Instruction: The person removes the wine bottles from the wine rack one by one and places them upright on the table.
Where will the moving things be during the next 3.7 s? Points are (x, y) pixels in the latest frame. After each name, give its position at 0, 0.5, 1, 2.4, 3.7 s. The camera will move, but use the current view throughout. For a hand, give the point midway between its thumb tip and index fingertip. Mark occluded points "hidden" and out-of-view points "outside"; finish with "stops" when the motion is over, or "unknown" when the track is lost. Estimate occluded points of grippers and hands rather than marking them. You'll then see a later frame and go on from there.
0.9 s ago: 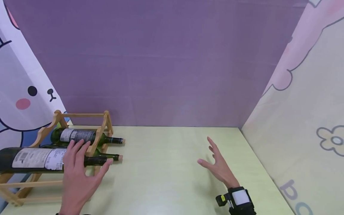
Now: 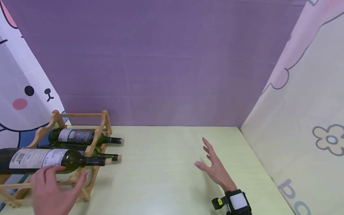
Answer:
green wine bottle with grey label: (83, 149) (83, 149) (83, 149) (67, 150) (58, 147)
left hand: (79, 167) (81, 175) (82, 179) (81, 178) (84, 176)
right hand: (197, 147) (194, 148) (187, 153) (164, 156) (123, 153)

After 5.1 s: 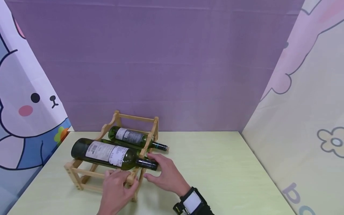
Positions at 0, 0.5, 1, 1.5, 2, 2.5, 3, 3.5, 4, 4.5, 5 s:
green wine bottle with white label: (113, 155) (114, 155) (113, 155) (113, 155) (113, 154) (113, 154) (114, 154) (116, 153) (125, 152) (138, 148) (150, 149)
green wine bottle with grey label: (124, 146) (107, 154) stops
green wine bottle with grey label: (136, 139) (124, 138) stops
left hand: (135, 176) (135, 177) (135, 176) (135, 177) (135, 177) (135, 177) (134, 178) (134, 179) (134, 176) (133, 165) (138, 155)
right hand: (145, 161) (145, 163) (145, 165) (145, 164) (146, 165) (147, 165) (147, 164) (148, 162) (157, 161) (169, 159) (181, 158)

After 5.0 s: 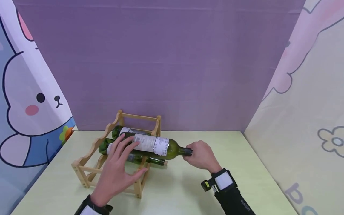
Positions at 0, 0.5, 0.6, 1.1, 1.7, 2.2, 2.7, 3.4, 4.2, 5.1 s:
green wine bottle with white label: (155, 146) (164, 148) (165, 149) (168, 153) (169, 157) (169, 152) (166, 144) (169, 141) (177, 149) (180, 152)
left hand: (144, 153) (149, 151) (150, 151) (155, 151) (155, 157) (153, 154) (150, 150) (159, 151) (173, 161) (177, 163)
right hand: (185, 155) (193, 155) (194, 155) (198, 158) (199, 161) (197, 145) (198, 133) (189, 132) (174, 135) (173, 140)

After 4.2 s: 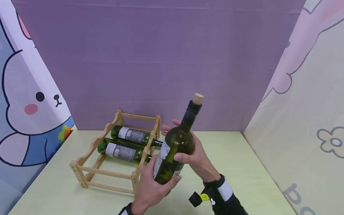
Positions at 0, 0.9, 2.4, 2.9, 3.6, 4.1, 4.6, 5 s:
green wine bottle with white label: (176, 149) (178, 152) (213, 135) (222, 131) (227, 133) stops
left hand: (172, 161) (176, 163) (143, 164) (141, 172) (137, 173) stops
right hand: (172, 134) (171, 140) (207, 120) (217, 116) (221, 118) (222, 118) (223, 119) (224, 120)

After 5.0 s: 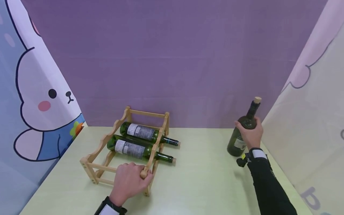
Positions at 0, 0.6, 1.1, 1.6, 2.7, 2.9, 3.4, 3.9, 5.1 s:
right hand: (237, 118) (238, 119) (241, 118) (246, 120) (227, 131) (217, 134) (201, 139) (188, 144) (170, 149)

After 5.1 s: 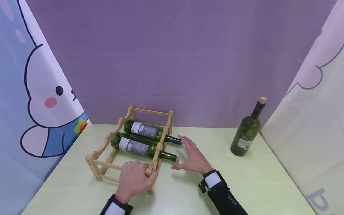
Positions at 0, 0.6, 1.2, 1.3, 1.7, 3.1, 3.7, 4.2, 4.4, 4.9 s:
green wine bottle with grey label: (142, 148) (142, 148) (142, 148) (142, 148) (142, 148) (147, 147) (152, 149) (159, 150) (162, 150) (168, 150)
right hand: (174, 148) (165, 151) (163, 156) (163, 156) (164, 157) (168, 156) (174, 157) (181, 158) (185, 158) (190, 159)

